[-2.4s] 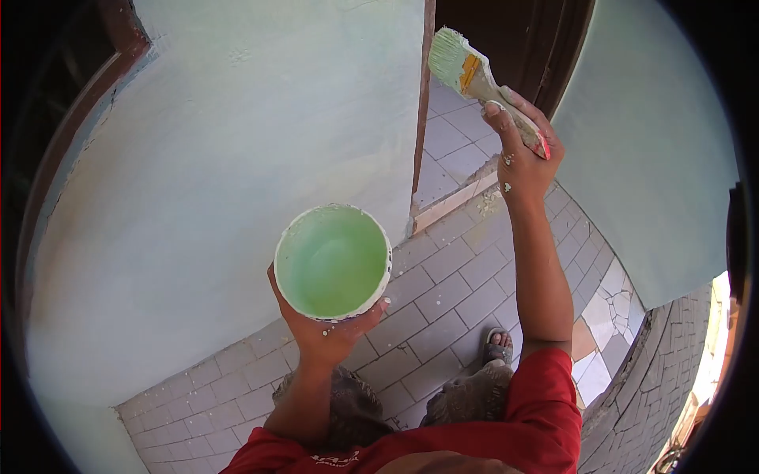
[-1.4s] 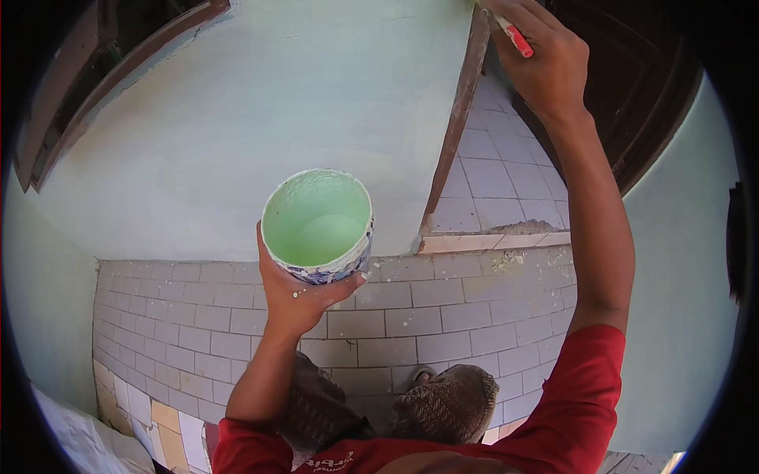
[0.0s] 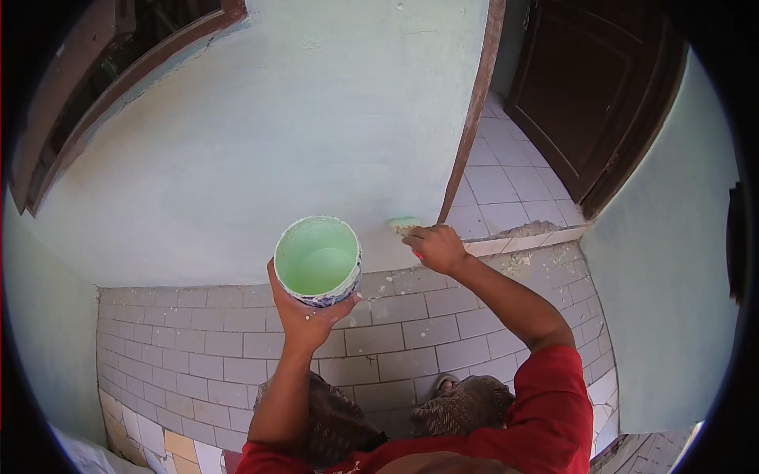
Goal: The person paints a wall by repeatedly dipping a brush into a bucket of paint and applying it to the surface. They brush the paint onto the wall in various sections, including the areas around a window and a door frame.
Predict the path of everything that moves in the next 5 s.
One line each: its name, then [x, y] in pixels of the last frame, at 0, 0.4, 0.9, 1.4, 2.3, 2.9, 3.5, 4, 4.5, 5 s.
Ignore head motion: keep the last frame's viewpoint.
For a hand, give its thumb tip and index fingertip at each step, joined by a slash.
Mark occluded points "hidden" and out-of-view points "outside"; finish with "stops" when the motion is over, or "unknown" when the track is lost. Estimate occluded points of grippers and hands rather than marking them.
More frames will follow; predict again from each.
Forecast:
small tub of green paint: [318, 261] [309, 262] [299, 264] [287, 266] [270, 274] [255, 278] [247, 282] [246, 282] [237, 288] [254, 280]
paintbrush with red-tipped handle: [409, 235] [484, 8] [399, 222] [394, 120] [355, 127] [324, 55] [339, 238] [290, 74] [335, 195] [370, 177]
right hand: [416, 246]/[411, 242] outside [408, 230]/[398, 224] [403, 148]/[385, 133] [367, 154]/[352, 144] [343, 65]/[327, 49] [340, 252]/[337, 249] [307, 96]/[284, 86] [345, 202]/[336, 197] [377, 203]/[366, 191]

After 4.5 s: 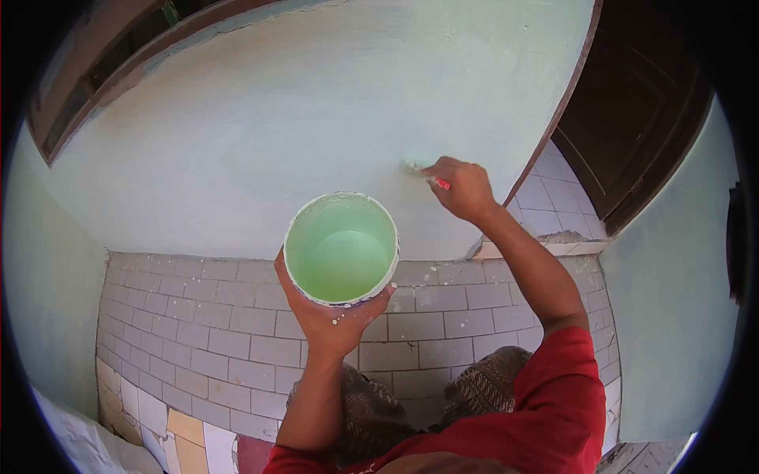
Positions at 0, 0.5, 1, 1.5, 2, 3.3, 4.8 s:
small tub of green paint: [342, 250] [361, 243] [379, 244] [393, 249] [422, 255] [414, 252] [402, 237]
paintbrush with red-tipped handle: [426, 173] [464, 161] [546, 106] [504, 205] [654, 59] [602, 96] hidden
left hand: [390, 288]/[306, 237] [407, 283]/[327, 231] [425, 284]/[351, 231] [440, 296]/[361, 233] [459, 300]/[394, 238] [451, 295]/[386, 234] [440, 285]/[369, 217]
right hand: [435, 181]/[426, 175] [467, 187]/[460, 174] [555, 119]/[549, 103] [507, 229]/[501, 218] [650, 74]/[649, 49] [608, 127]/[604, 110] unknown

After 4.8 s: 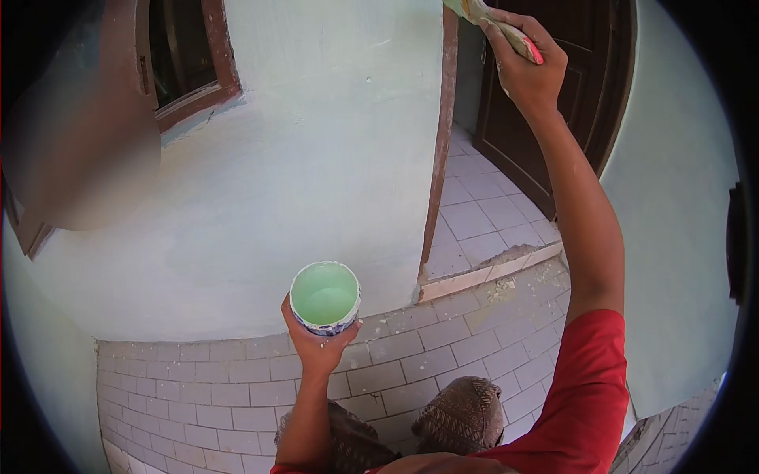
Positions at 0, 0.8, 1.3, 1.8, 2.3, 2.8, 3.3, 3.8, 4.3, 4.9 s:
small tub of green paint: [325, 297] [325, 296] [327, 294] [329, 293] [328, 292] [325, 292] [319, 296] [311, 300] [298, 309] [292, 318]
paintbrush with red-tipped handle: [489, 18] [452, 99] [447, 121] [463, 39] [422, 236] [435, 139] [421, 240] [424, 191] [410, 278] [415, 191]
left hand: [358, 325]/[302, 288] [359, 321]/[304, 285] [360, 320]/[305, 285] [363, 319]/[309, 283] [362, 317]/[307, 283] [360, 317]/[304, 286] [355, 318]/[300, 288] [348, 323]/[302, 294] [337, 331]/[301, 306] [333, 341]/[297, 315]
right hand: [487, 27]/[492, 16] [451, 112]/[458, 104] [447, 135]/[451, 127] [466, 40]/[462, 25] [437, 245]/[424, 240] [438, 158]/[430, 146] [434, 247]/[422, 242] [428, 212]/[418, 202] [417, 285]/[410, 283] [420, 211]/[411, 202]

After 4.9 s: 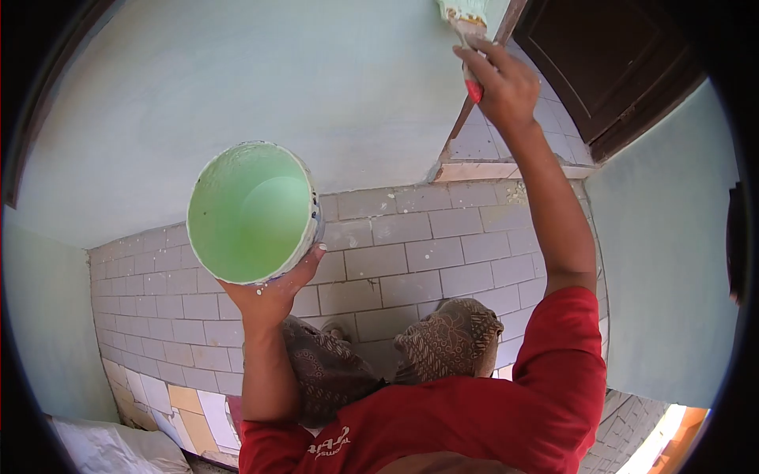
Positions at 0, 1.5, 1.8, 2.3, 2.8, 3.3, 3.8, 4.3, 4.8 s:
small tub of green paint: [255, 213] [235, 223] [240, 216] [223, 227] [239, 215] [221, 216] [216, 220] [220, 211] [218, 219]
paintbrush with red-tipped handle: [468, 38] [401, 129] outside [389, 178] [356, 23] [354, 110] [345, 120] [290, 14] [327, 148]
left hand: [316, 248]/[263, 208] [298, 255]/[237, 218] [303, 252]/[242, 211] [284, 259]/[233, 224] [292, 254]/[216, 212] [273, 250]/[191, 214] [271, 255]/[188, 220] [272, 247]/[189, 206] [264, 259]/[181, 214]
right hand: [472, 68]/[461, 50] [413, 146]/[405, 139] outside [395, 188]/[390, 184] [369, 52]/[353, 45] [369, 129]/[356, 123] [352, 144]/[350, 141] [309, 36]/[284, 30] [329, 175]/[329, 174]

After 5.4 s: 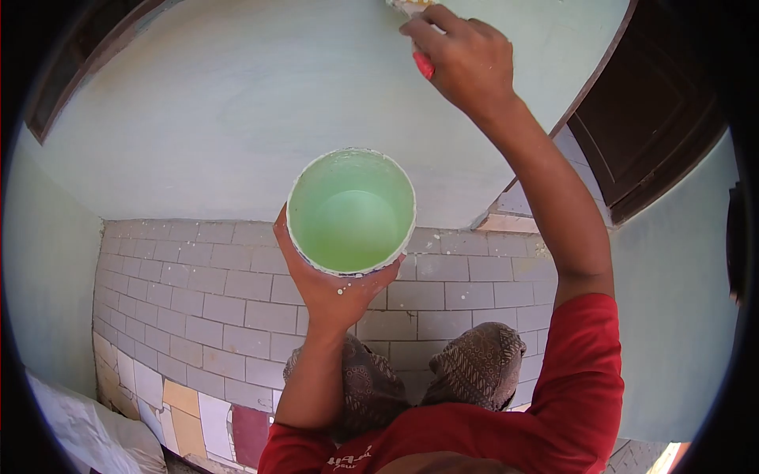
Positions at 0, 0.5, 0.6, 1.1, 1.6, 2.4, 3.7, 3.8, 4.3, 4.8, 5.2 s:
small tub of green paint: [351, 212] [337, 217] [340, 215] [352, 216] [365, 212] [392, 212] [437, 209] [440, 211] [462, 213] [449, 209] [456, 208]
paintbrush with red-tipped handle: [415, 17] [409, 194] [445, 129] [434, 177] [560, 94] [557, 122] [510, 204] [505, 216] [576, 76] [535, 169] [540, 155]
left hand: [401, 258]/[304, 197] [389, 261]/[292, 202] [391, 258]/[297, 201] [400, 260]/[307, 204] [417, 251]/[327, 194] [439, 256]/[359, 195] [473, 253]/[406, 192] [472, 254]/[410, 194] [487, 255]/[435, 191] [479, 249]/[417, 185] [488, 248]/[427, 189]
right hand: [429, 42]/[414, 31] [416, 202]/[409, 198] [451, 149]/[447, 140] [438, 199]/[435, 195] [554, 89]/[558, 78] [552, 142]/[556, 132] [509, 223]/[508, 215] [505, 229]/[502, 222] [576, 102]/[574, 90] [535, 191]/[534, 183] [536, 181]/[536, 172]

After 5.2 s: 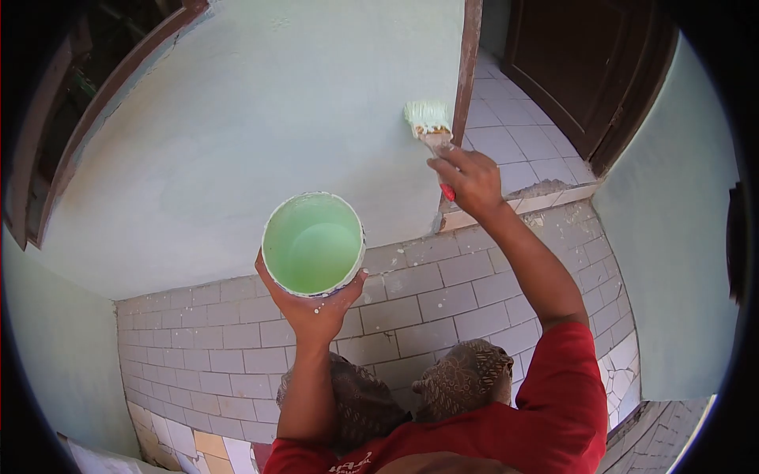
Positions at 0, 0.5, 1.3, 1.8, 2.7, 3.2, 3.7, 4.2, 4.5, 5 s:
small tub of green paint: [313, 244] [327, 234] [310, 234] [280, 255] [261, 265] [266, 263] [265, 263] [254, 268] [253, 268] [231, 273]
paintbrush with red-tipped handle: [436, 142] [460, 244] [467, 198] [273, 11] outside [214, 64] [213, 57] outside [241, 151] [259, 162]
left hand: [363, 273]/[282, 236] [371, 264]/[292, 225] [347, 264]/[277, 229] [311, 288]/[242, 250] [293, 295]/[228, 257] [297, 295]/[232, 256] [295, 293]/[231, 256] [284, 300]/[227, 260] [284, 298]/[229, 261] [270, 293]/[210, 271]
right hand: [444, 172]/[435, 163] [462, 254]/[466, 245] [482, 207]/[493, 199] [291, 33]/[319, 12] outside [240, 80]/[221, 81] [237, 77]/[218, 80] outside [258, 168]/[249, 170] [276, 186]/[267, 187]

